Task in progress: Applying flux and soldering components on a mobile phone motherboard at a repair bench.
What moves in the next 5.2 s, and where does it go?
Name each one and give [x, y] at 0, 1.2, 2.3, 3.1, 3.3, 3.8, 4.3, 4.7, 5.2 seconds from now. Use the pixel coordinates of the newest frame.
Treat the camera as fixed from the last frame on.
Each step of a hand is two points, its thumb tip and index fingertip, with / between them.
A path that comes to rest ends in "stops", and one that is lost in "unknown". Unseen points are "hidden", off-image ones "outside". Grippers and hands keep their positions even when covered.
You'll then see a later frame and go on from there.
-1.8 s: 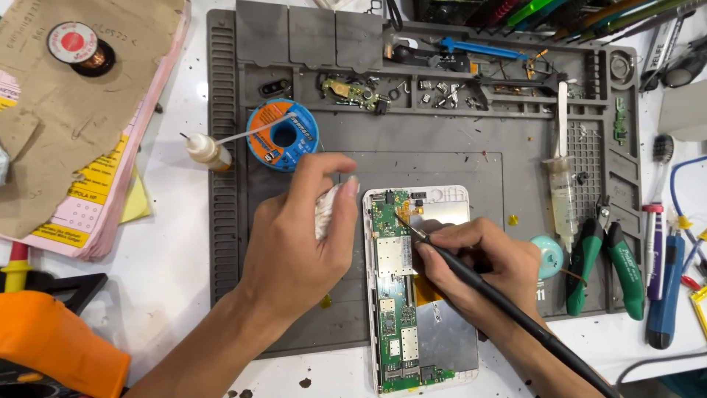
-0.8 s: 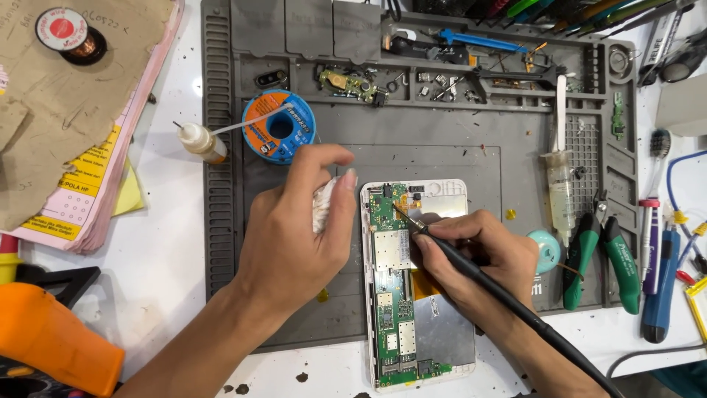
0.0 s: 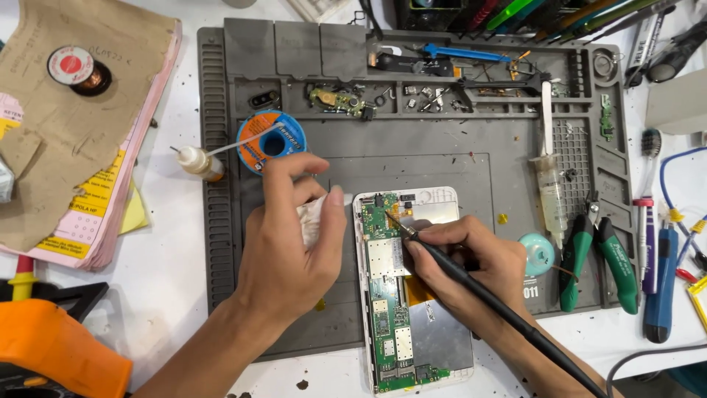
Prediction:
black soldering iron: [494, 302] [495, 304] [535, 346] [520, 347] [513, 359] [503, 345] [527, 335] [543, 311] [502, 310]
crumpled white tissue: [312, 221] [325, 222] [260, 231] [141, 236] [157, 208] stops
silver tweezers: [547, 118] [547, 118] [547, 118] [547, 118] [547, 118] [529, 94] [492, 43] [366, 140] [367, 137]
left hand: [336, 197]/[323, 172] [325, 223]/[327, 196] [217, 234]/[259, 239] [250, 291]/[285, 247] [558, 127]/[490, 166] [574, 99]/[570, 107] [499, 117]/[499, 95] [377, 154]/[376, 129] [379, 156]/[378, 143]
right hand: [413, 245]/[425, 241] [418, 256]/[432, 254] [449, 273]/[456, 268] [439, 280]/[449, 278] [431, 289]/[444, 288] [430, 283]/[443, 285] [456, 268]/[462, 263] [480, 234]/[485, 230] [444, 263]/[458, 262]

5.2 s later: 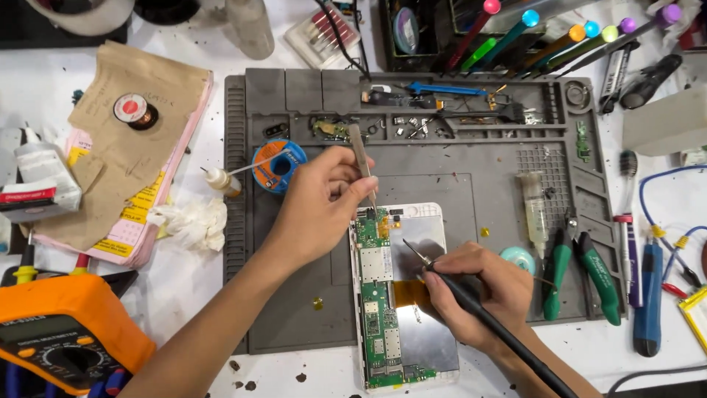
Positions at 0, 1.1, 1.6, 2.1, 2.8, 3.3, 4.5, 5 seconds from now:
black soldering iron: [477, 315] [492, 296] [488, 293] [509, 291] [491, 281] [489, 285] [492, 307] [472, 309]
silver tweezers: [363, 166] [389, 213] [393, 216] [354, 184] [357, 176] [354, 170] [366, 165] [374, 166]
left hand: [374, 181]/[373, 171] [404, 223]/[393, 209] [408, 227]/[398, 215] [378, 200]/[363, 183] [366, 188]/[364, 175] [363, 184]/[360, 169] [371, 176]/[374, 163] [382, 175]/[370, 174]
right hand: [428, 273]/[441, 273] [432, 249]/[466, 267] [430, 249]/[468, 259] [451, 239]/[485, 253] [450, 238]/[462, 241] [446, 243]/[456, 250] [476, 273]/[439, 250] [435, 263]/[433, 247]

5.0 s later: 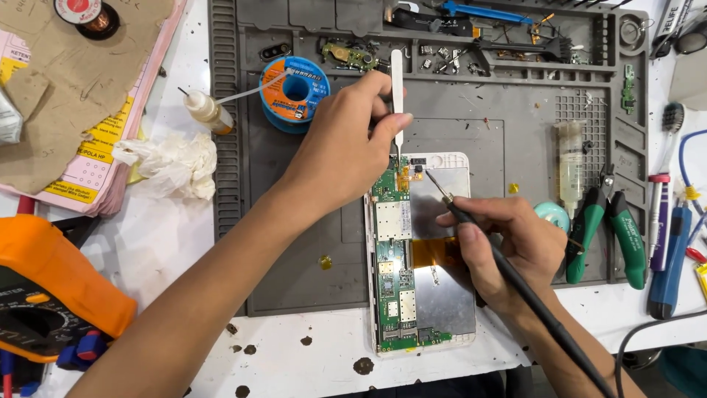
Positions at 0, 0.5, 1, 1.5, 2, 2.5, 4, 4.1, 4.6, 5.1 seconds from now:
black soldering iron: [508, 272] [492, 275] [491, 271] [491, 267] [489, 268] [501, 270] [504, 269] [504, 268] [528, 253] [523, 240]
silver tweezers: [398, 104] [402, 103] [403, 101] [405, 100] [406, 100] [407, 100] [401, 101] [401, 100] [399, 97] [440, 125]
left hand: [406, 116]/[391, 115] [404, 117]/[388, 117] [404, 118]/[387, 119] [404, 118]/[394, 118] [405, 118]/[396, 119] [406, 118]/[392, 117] [407, 111]/[392, 110] [408, 111]/[392, 109] [401, 108]/[393, 101] [446, 146]/[441, 128]
right hand: [467, 221]/[463, 203] [429, 219]/[439, 212] [432, 211]/[440, 209] [433, 210]/[443, 209] [434, 215]/[444, 208] [451, 218]/[462, 219] [458, 222]/[467, 222] [457, 221]/[468, 222] [509, 199]/[474, 208] [459, 187]/[496, 208]

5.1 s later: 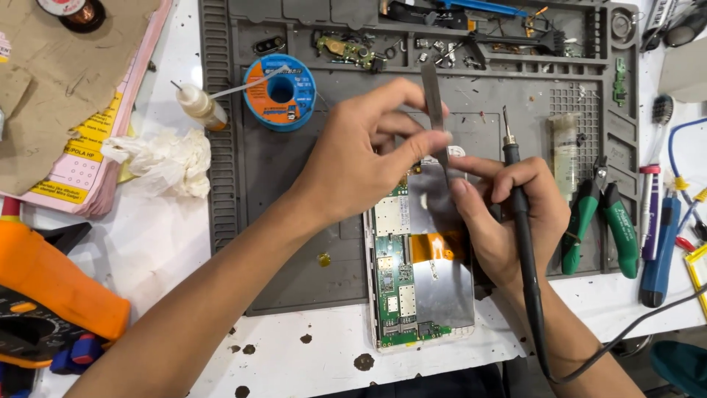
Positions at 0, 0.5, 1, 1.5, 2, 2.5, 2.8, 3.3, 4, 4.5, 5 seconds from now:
black soldering iron: [524, 232] [555, 218] [562, 209] [557, 212] [555, 245] [508, 219] [475, 201] [479, 206] [455, 215] [484, 204] [476, 213]
silver tweezers: [437, 119] [481, 120] stops
left hand: [447, 139]/[441, 121] [425, 140]/[458, 126] [388, 148]/[418, 168] [410, 175]/[399, 172] [391, 169]/[382, 169] [389, 171]/[378, 170] [388, 174]/[375, 172] [393, 175]/[378, 172] [393, 173]/[383, 171] stops
right hand: [459, 181]/[496, 201] [490, 167]/[539, 185] [519, 151]/[547, 184] [511, 157]/[535, 191] [542, 194]/[500, 172] [432, 184]/[477, 207] [399, 183]/[444, 195] [400, 184]/[447, 196] [407, 174]/[438, 202] [408, 181]/[454, 192] [400, 178]/[445, 198]

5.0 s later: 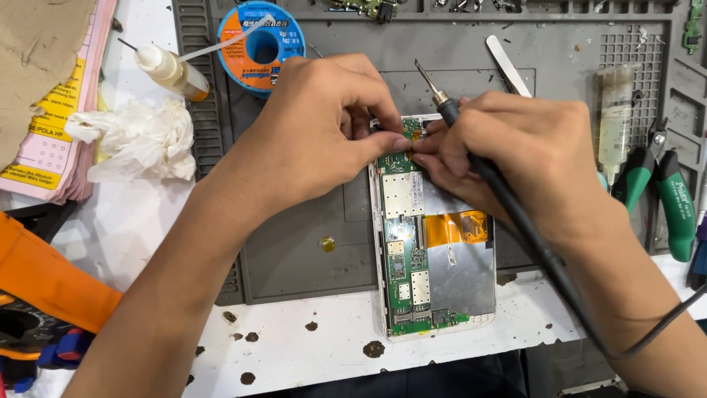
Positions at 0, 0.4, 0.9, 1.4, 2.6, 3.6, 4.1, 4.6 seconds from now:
black soldering iron: [503, 193] [517, 181] [477, 204] [474, 168] outside outside [694, 97] [561, 161]
left hand: [405, 144]/[393, 143] [405, 146]/[391, 144] [404, 148]/[393, 141] [404, 148]/[387, 146] [408, 143]/[396, 145] [403, 136]/[405, 137] [404, 138]/[405, 143] [404, 151]/[407, 153]
right hand: [411, 152]/[466, 176] [426, 151]/[477, 165] [421, 141]/[452, 178] [445, 142]/[461, 152] [665, 29]/outside [689, 38]/outside [663, 53]/[688, 94] [519, 110]/[544, 149]

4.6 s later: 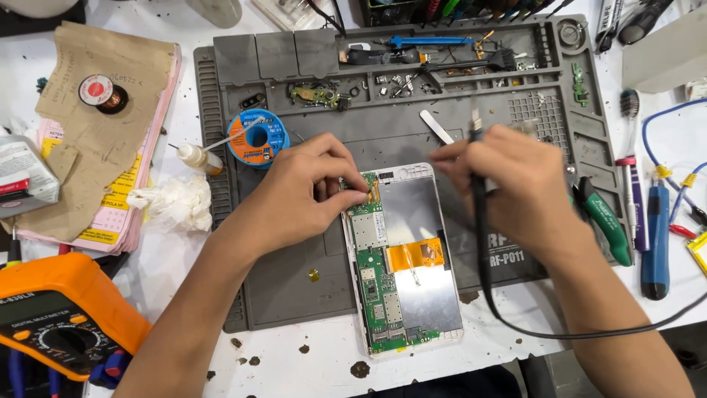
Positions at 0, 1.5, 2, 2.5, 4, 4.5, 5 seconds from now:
black soldering iron: [479, 193] [552, 167] outside outside hidden hidden hidden
left hand: [365, 197]/[367, 198] [360, 188]/[358, 193] [361, 186]/[359, 192] [357, 197]/[363, 199] [371, 181]/[368, 187] [368, 178]/[359, 175] [389, 152]/[382, 153]
right hand: [444, 160]/[465, 186] [530, 118]/[496, 128] outside outside unknown

